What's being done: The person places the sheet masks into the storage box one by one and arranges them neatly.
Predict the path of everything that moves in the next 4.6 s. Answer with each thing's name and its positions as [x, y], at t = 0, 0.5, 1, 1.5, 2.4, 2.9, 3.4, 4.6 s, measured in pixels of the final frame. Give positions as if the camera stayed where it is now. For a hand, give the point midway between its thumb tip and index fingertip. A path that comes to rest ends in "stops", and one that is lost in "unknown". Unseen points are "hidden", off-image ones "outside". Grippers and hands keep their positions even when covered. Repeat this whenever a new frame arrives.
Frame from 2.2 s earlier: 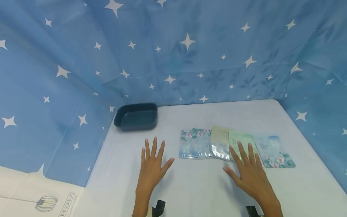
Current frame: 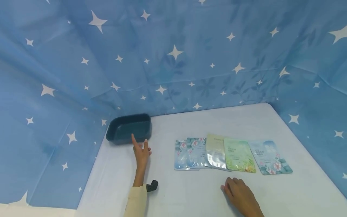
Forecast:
dark teal storage box: [129, 129] [130, 129] [132, 133] [132, 133] [148, 142] [149, 144] [150, 143] [157, 157]
left hand: [141, 137] [143, 139] [137, 143] [136, 144] [130, 145] [131, 145] [132, 147] [135, 149]

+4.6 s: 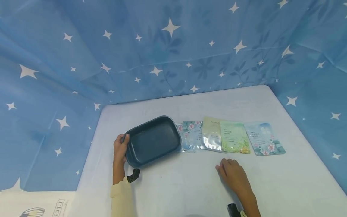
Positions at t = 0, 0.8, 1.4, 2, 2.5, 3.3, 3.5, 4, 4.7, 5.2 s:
dark teal storage box: [153, 142] [151, 130] [151, 116] [163, 113] [163, 113] [169, 109] [171, 109] stops
left hand: [130, 135] [130, 133] [134, 127] [144, 117] [151, 127] [152, 123] stops
right hand: [223, 169] [223, 169] [224, 170] [223, 170] [223, 169] [251, 154] [271, 147] [283, 143] stops

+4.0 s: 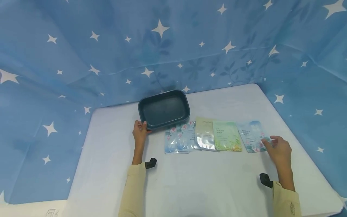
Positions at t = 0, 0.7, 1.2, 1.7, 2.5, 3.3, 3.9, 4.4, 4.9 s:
blue floral sheet mask packet: [254, 136] [254, 136] [254, 136] [254, 136] [254, 137] [254, 136] [254, 135] [255, 136] [261, 133]

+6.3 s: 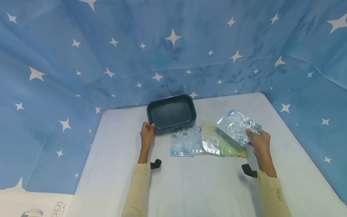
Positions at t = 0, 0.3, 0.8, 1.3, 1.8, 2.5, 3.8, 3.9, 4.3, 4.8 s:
blue floral sheet mask packet: [238, 127] [219, 123] [194, 117] [185, 115] [175, 116] [168, 117] stops
right hand: [252, 128] [232, 122] [206, 114] [194, 110] [184, 110] [176, 111] [181, 110] [181, 111] [181, 112] [185, 110]

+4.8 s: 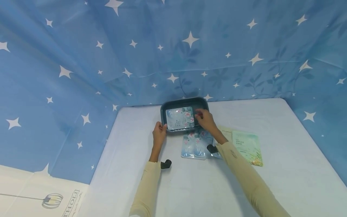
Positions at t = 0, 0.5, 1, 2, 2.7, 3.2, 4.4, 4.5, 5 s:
right hand: [199, 112] [201, 113] [207, 114] [238, 126] [251, 135] [258, 138] stops

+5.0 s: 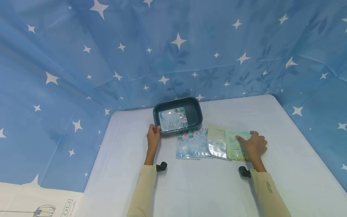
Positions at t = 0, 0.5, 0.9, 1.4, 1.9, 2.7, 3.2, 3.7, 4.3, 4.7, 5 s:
green sheet mask packet: [240, 145] [240, 146] [240, 145] [240, 146] [241, 147] [242, 146] [241, 145] [239, 143] [238, 142] [236, 140] [236, 137]
right hand: [248, 135] [248, 135] [248, 135] [249, 136] [252, 139] [253, 138] [251, 141] [251, 142] [249, 140] [249, 136] [250, 134]

